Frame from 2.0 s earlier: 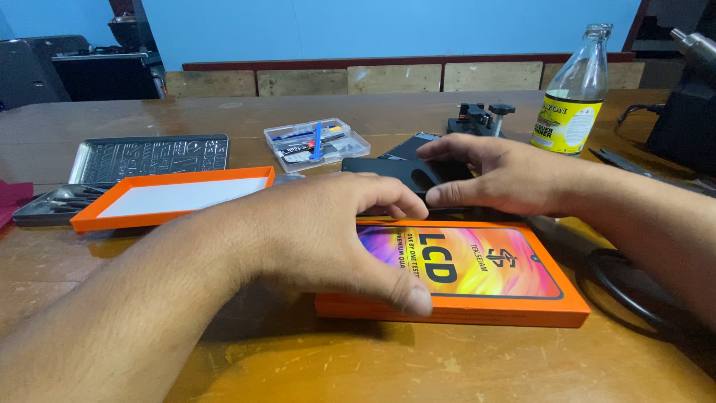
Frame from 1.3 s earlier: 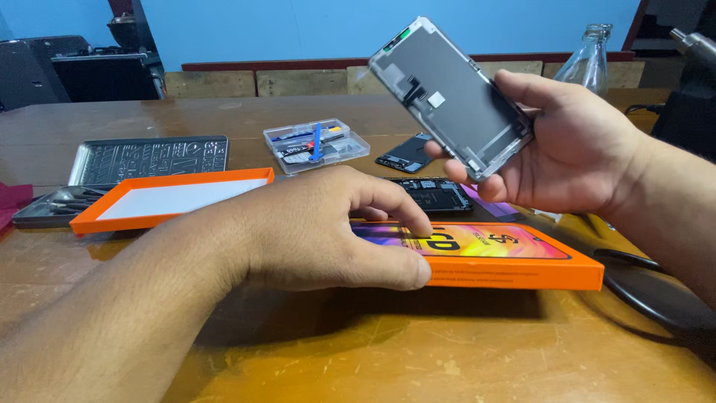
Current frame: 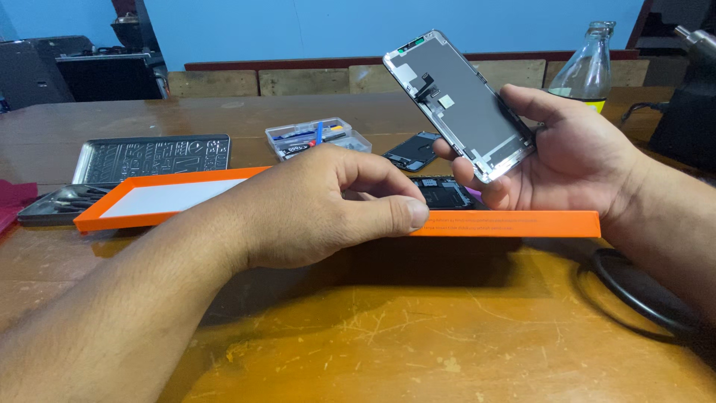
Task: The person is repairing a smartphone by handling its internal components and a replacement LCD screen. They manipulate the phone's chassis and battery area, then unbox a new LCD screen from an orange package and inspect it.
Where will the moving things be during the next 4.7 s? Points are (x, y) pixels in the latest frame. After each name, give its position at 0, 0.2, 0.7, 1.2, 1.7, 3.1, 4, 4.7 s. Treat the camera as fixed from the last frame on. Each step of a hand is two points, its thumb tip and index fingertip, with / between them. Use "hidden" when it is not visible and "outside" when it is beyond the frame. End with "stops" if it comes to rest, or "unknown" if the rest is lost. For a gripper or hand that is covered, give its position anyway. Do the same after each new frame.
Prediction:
orange LCD box lid with printed top: (459, 224) (458, 224) (458, 227) (458, 229) (459, 231) (458, 233) (458, 239) (463, 294)
left hand: (420, 215)/(419, 218) (418, 214)/(417, 216) (421, 219)/(418, 218) (427, 235)/(418, 219) (425, 259)/(414, 215) (420, 270)/(415, 219) (407, 178)/(406, 172) (405, 243)/(402, 237)

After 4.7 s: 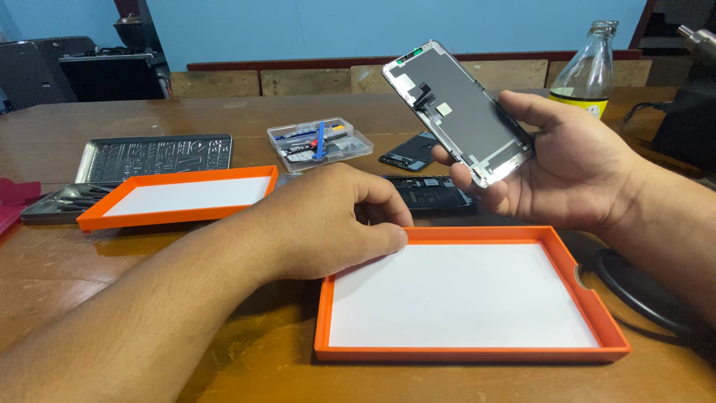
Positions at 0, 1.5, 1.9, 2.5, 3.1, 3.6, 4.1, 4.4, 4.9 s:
replacement phone LCD screen: (456, 113) (402, 137) (403, 141) (402, 139) (402, 141) (402, 140) (402, 144) (401, 159) (399, 159)
left hand: (405, 244)/(402, 238) (374, 139)/(384, 155) (374, 142)/(383, 156) (374, 147)/(380, 160) (373, 151)/(376, 166) (373, 149)/(377, 164) (357, 120)/(373, 145) (318, 104)/(332, 121) (315, 117)/(326, 125)
right hand: (508, 92)/(447, 116) (421, 154)/(404, 167) (421, 156)/(401, 170) (422, 156)/(405, 170) (420, 152)/(402, 171) (421, 152)/(401, 171) (421, 154)/(402, 161) (425, 163)/(402, 174) (423, 171)/(399, 174)

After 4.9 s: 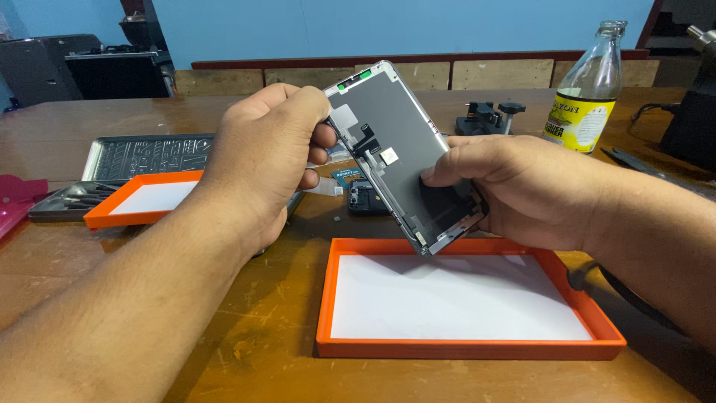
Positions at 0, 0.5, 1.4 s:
left hand: (321, 114)/(332, 123) (313, 107)/(318, 122) (306, 109)/(311, 126)
right hand: (428, 169)/(404, 173) (433, 156)/(405, 168) (455, 132)/(422, 163)

